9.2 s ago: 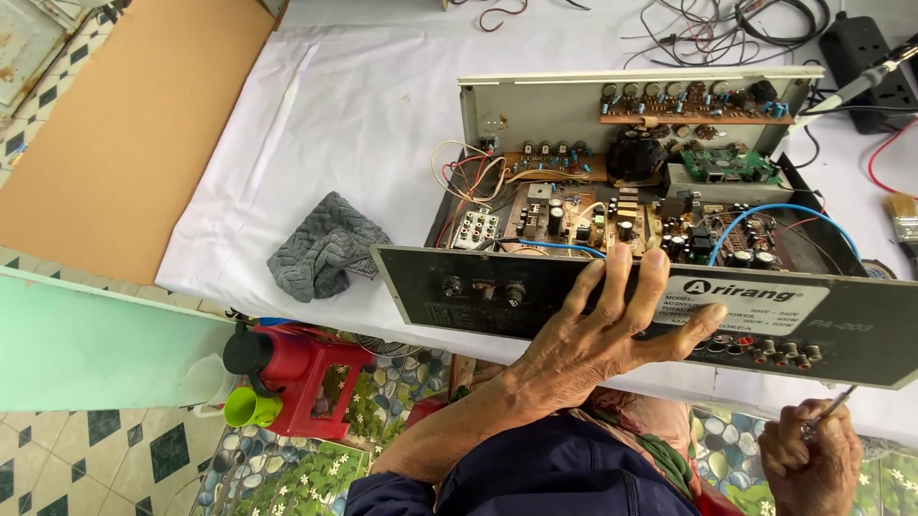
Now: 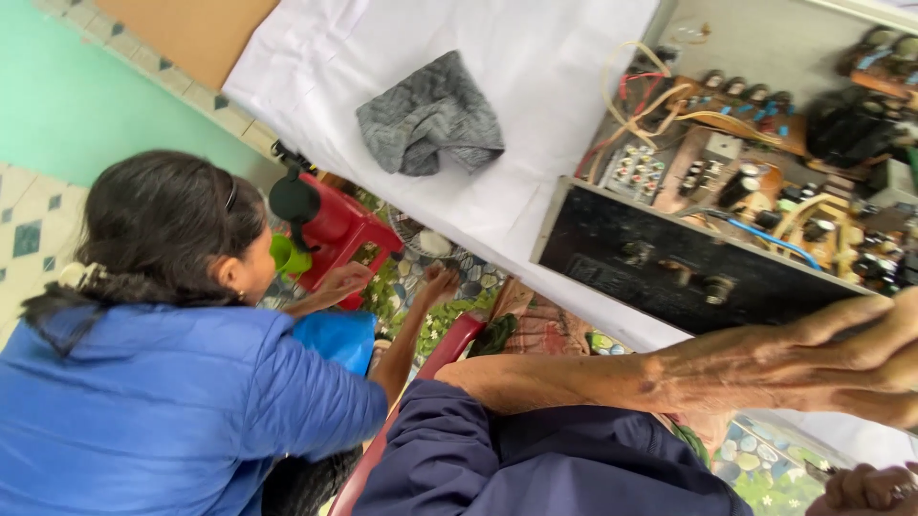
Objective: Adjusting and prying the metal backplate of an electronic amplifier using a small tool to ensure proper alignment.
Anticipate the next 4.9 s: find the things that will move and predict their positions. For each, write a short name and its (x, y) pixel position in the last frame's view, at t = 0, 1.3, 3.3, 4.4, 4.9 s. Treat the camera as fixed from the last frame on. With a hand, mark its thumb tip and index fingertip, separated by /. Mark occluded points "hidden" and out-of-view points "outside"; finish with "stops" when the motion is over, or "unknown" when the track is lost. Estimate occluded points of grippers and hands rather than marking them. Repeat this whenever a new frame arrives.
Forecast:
open Arirang amplifier with black backplate: (775, 193) (771, 264) (684, 267) (718, 222) (777, 270)
left hand: (876, 381)/(908, 364) (707, 405)/(745, 410) (674, 437)/(689, 460) (335, 361)/(330, 360) (344, 271)/(344, 276)

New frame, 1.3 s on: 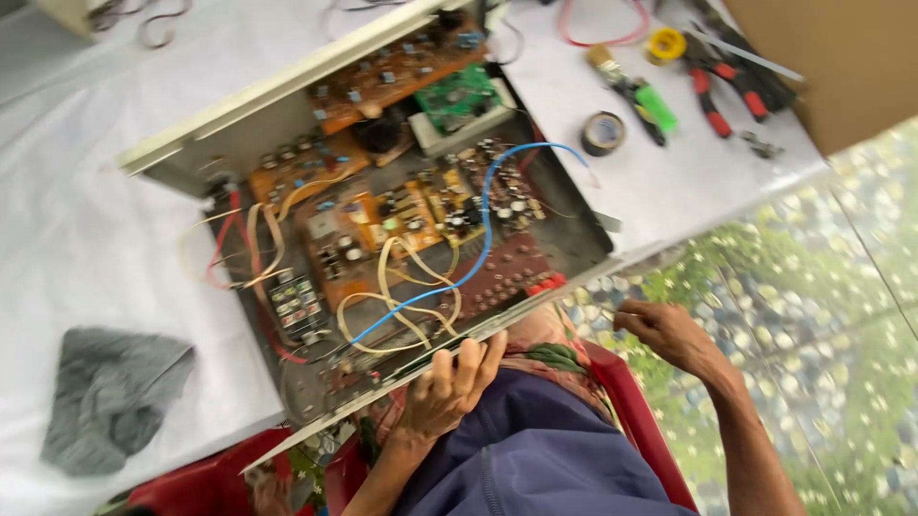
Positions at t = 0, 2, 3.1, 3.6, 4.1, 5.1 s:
open Arirang amplifier with black backplate: (402, 236) (436, 236) (331, 261) (457, 196) (409, 235) (402, 230)
small metal screwdriver: (608, 315) hidden hidden hidden (660, 229) (660, 253)
left hand: (479, 354)/(494, 333) (537, 353)/(564, 351) outside outside (474, 385)/(484, 393) (466, 421)/(464, 448)
right hand: (604, 314)/(600, 322) (626, 305)/(638, 318) (478, 308)/(468, 312) (646, 227)/(648, 238) (637, 262)/(631, 260) (637, 283)/(630, 281)

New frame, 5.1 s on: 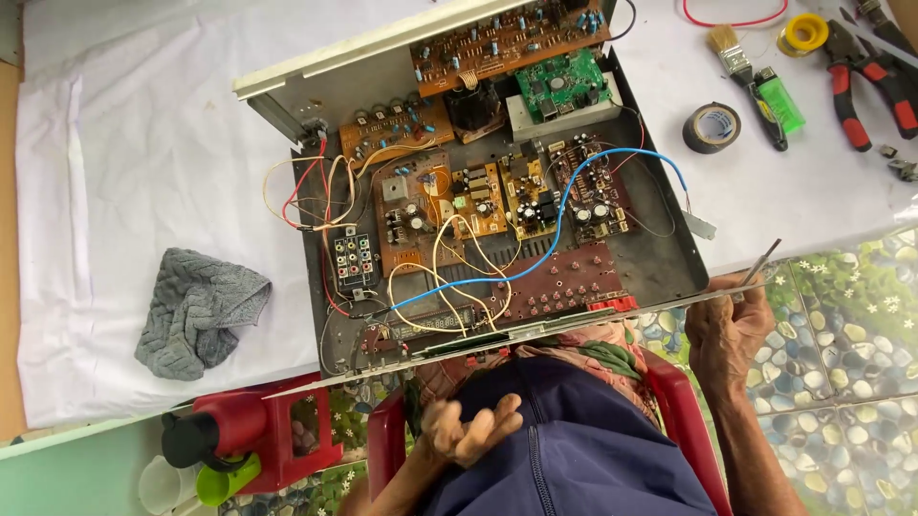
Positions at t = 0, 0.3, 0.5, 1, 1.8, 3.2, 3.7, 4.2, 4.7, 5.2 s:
open Arirang amplifier with black backplate: (488, 201) (484, 195) (484, 194) (492, 198) (496, 189) (496, 190) (504, 178) (507, 177) (524, 172) (527, 173)
small metal screwdriver: (756, 269) (765, 267) (774, 262) (766, 246) (765, 234) (721, 268) (711, 274) (692, 259) (704, 249) (703, 247)
left hand: (513, 393)/(511, 415) (512, 344)/(503, 346) (511, 336)/(516, 334) (486, 306)/(519, 308) (469, 281)/(523, 281) (488, 306)/(513, 246) (488, 297)/(498, 224) (498, 280)/(488, 202) (522, 278)/(484, 194) (520, 277)/(493, 194)
right hand: (722, 295)/(713, 292) (726, 287)/(721, 281) (728, 283)/(726, 287) (726, 261)/(725, 267) (718, 251)/(716, 250) (730, 286)/(717, 251) (722, 294)/(706, 259) (707, 281)/(691, 256) (715, 274)/(699, 249) (715, 272)/(697, 248)

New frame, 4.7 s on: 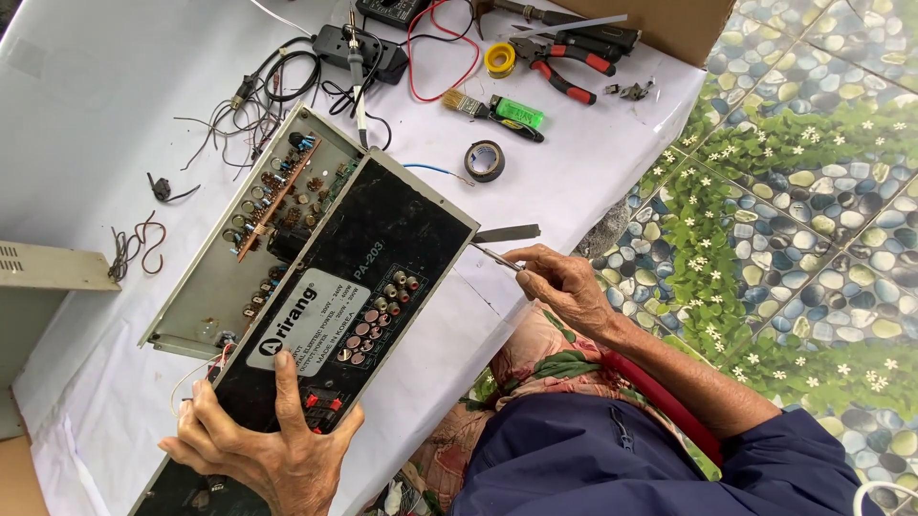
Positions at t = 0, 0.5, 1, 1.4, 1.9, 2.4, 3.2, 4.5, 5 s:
open Arirang amplifier with black backplate: (304, 318) (303, 319) (302, 316) (298, 320) (292, 312) (296, 307) (300, 300) (283, 329) (253, 325)
small metal screwdriver: (502, 261) (499, 261) (497, 260) (497, 260) (487, 256) (484, 249) (484, 239) (489, 230) (481, 220)
left hand: (361, 386)/(279, 355) (360, 385)/(277, 355) (363, 385)/(277, 354) (361, 387)/(277, 356) (358, 393)/(266, 352) (357, 383)/(274, 350) (365, 382)/(283, 338) (385, 385)/(304, 306) (355, 363)/(268, 301)
right hand: (519, 274)/(503, 261) (516, 274)/(500, 262) (515, 274)/(496, 265) (511, 263)/(500, 279) (499, 266)/(496, 290) (496, 260)/(503, 284) (492, 247)/(490, 260) (498, 236)/(493, 241) (497, 239)/(487, 224)

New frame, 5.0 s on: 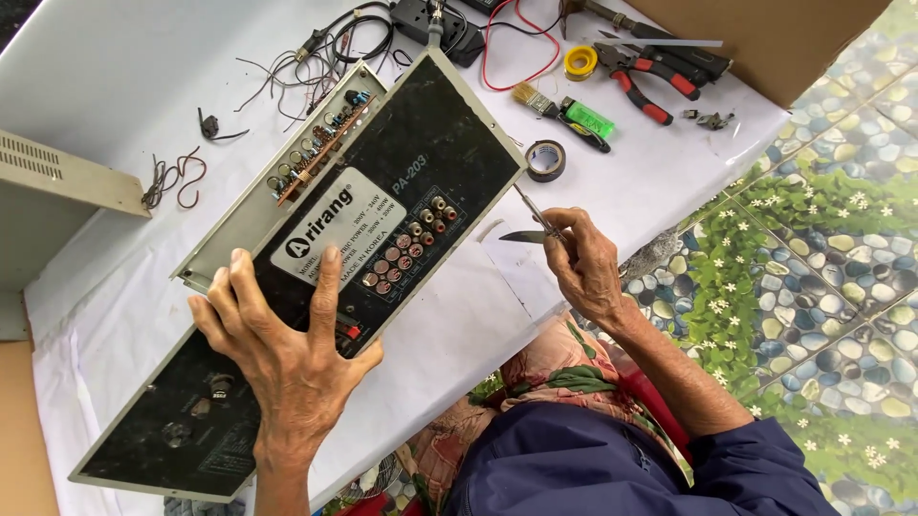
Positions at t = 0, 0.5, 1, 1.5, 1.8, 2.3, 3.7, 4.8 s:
open Arirang amplifier with black backplate: (301, 272) (309, 262) (304, 256) (303, 257) (305, 256) (307, 251) (313, 243) (319, 248)
small metal screwdriver: (538, 214) (531, 204) (522, 198) (525, 197) (525, 194) (521, 195) (522, 184) (517, 187)
left hand: (387, 331)/(326, 251) (394, 326)/(312, 239) (388, 317)/(309, 237) (377, 310)/(311, 239) (383, 309)/(312, 238) (388, 311)/(311, 236) (392, 297)/(315, 224) (395, 310)/(319, 231)
right hand: (550, 236)/(543, 219) (544, 224)/(536, 206) (534, 220)/(519, 225) (533, 216)/(533, 210) (533, 212)/(534, 203) (538, 215)/(514, 216) (527, 203)/(511, 194) (527, 202)/(511, 218)

